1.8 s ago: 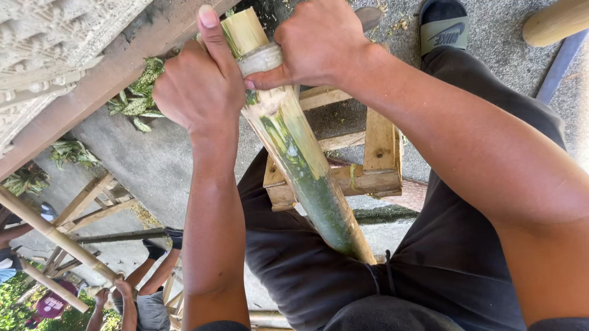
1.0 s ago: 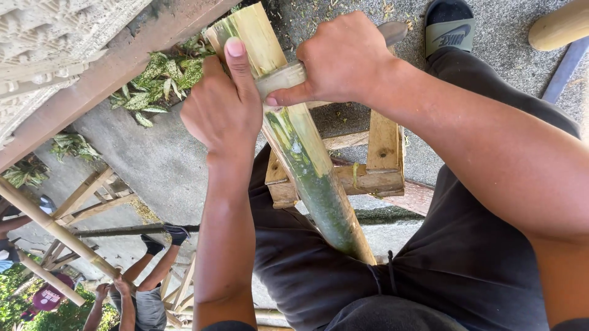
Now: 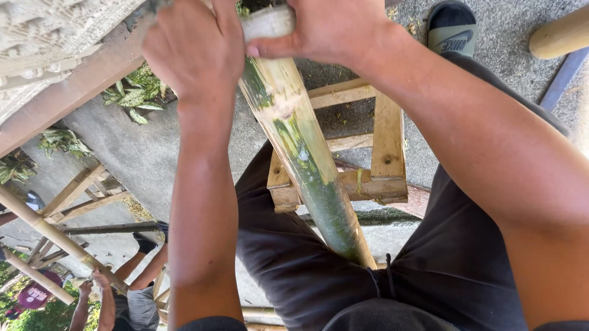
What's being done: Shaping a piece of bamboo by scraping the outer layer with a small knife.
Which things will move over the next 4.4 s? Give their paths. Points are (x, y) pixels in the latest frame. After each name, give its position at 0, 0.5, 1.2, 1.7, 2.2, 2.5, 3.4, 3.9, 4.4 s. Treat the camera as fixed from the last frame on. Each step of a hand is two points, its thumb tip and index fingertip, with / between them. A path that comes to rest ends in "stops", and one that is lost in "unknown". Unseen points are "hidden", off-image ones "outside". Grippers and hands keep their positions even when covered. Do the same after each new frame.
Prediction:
small knife with wrapped blade: (274, 23) (299, 90) (283, 59) (289, 76) (292, 70) (290, 55) (293, 73) (289, 59) (291, 75)
left hand: outside/(205, 29) (256, 70)/(199, 56) (233, 31)/(183, 21) (242, 44)/(183, 30) (246, 44)/(178, 22) (242, 29)/(178, 8) (248, 43)/(179, 18) (251, 34)/(177, 13) (251, 51)/(176, 24)
right hand: (257, 64)/(308, 28) (289, 120)/(338, 82) (271, 93)/(325, 59) (277, 103)/(331, 71) (277, 101)/(332, 66) (275, 92)/(332, 60) (280, 103)/(333, 74) (275, 94)/(331, 59) (280, 108)/(330, 72)

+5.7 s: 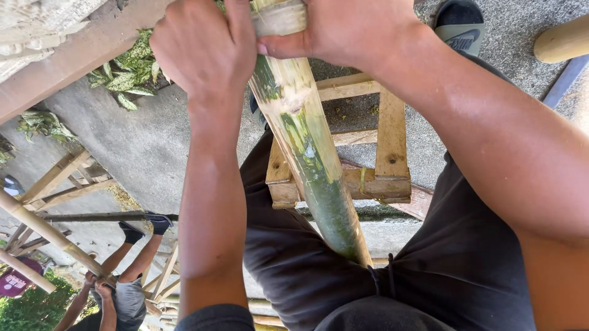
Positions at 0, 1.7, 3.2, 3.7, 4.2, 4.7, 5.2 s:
small knife with wrapped blade: (287, 18) hidden (277, 29) (286, 49) (295, 73) (304, 96) (309, 93)

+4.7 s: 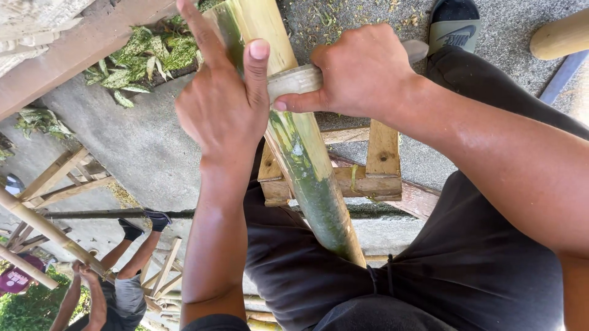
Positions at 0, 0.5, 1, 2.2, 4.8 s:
small knife with wrapped blade: (302, 80) (307, 77) (299, 75) (290, 75) (278, 7)
left hand: (264, 50)/(177, 15) (263, 36)/(180, 6) (242, 38)/(174, 8) (237, 40)/(172, 3) outside
right hand: (285, 114)/(345, 86) (289, 111)/(347, 81) (283, 112)/(342, 77) (272, 108)/(329, 74) unknown

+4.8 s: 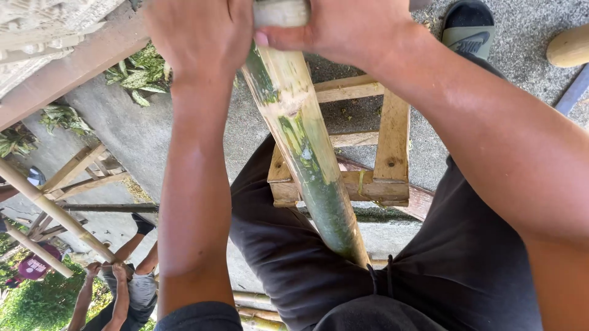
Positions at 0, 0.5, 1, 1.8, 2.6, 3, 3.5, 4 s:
small knife with wrapped blade: (287, 13) (288, 21) (321, 6) (351, 23) (355, 3) (354, 7) (353, 8) (351, 14)
partly scraped green bamboo piece: (303, 140) (303, 140) (303, 140) (308, 168) (304, 163) (302, 167) (309, 158) (322, 160)
left hand: outside/(222, 5) outside/(218, 27) unknown

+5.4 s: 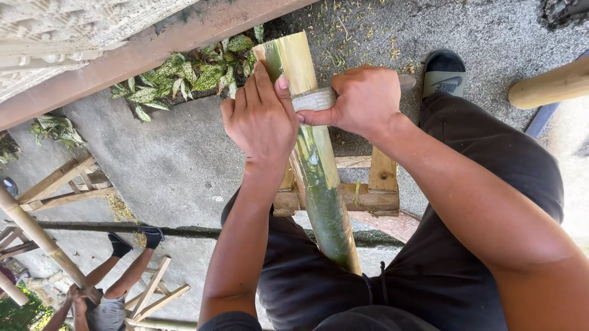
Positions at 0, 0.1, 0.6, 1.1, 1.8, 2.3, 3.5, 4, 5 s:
small knife with wrapped blade: (318, 99) (319, 99) (319, 96) (318, 91) (319, 90) (319, 89) (324, 102) (321, 94) (330, 113)
left hand: (279, 75)/(259, 64) (280, 76)/(259, 65) (278, 72)/(262, 66) (278, 67)/(266, 71) (279, 64)/(270, 77) (278, 64)/(271, 77) (284, 78)/(274, 87) (280, 68)/(276, 96) (290, 93)/(278, 96)
right hand: (298, 122)/(347, 102) (299, 122)/(346, 100) (300, 118)/(346, 96) (300, 114)/(347, 93) (300, 111)/(348, 88) (302, 112)/(348, 86) (309, 120)/(356, 103) (304, 112)/(354, 94) (314, 133)/(365, 116)

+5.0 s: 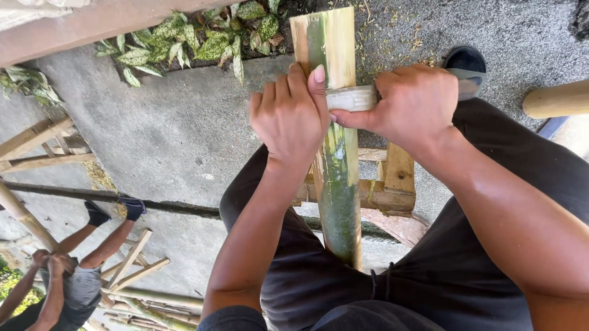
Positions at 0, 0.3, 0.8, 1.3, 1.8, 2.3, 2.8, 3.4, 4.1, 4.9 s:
small knife with wrapped blade: (355, 98) (357, 96) (362, 90) (362, 72) (370, 54) (375, 65) (377, 47) (382, 37) (379, 18) (375, 2)
left hand: (315, 69)/(297, 72) (317, 62)/(300, 68) (321, 54)/(307, 72) (320, 40)/(309, 57) (322, 19)/(312, 47) (328, 22)/(318, 52) (332, 3)/(318, 39) outside/(320, 29) outside/(320, 27) outside/(314, 18)
right hand: (333, 119)/(393, 105) (335, 113)/(395, 99) (341, 107)/(400, 97) (344, 91)/(403, 84) (350, 77)/(413, 70) (353, 73)/(416, 70) (353, 63)/(416, 54) (355, 53)/(424, 43) (353, 40)/(422, 32) (349, 31)/(419, 21)

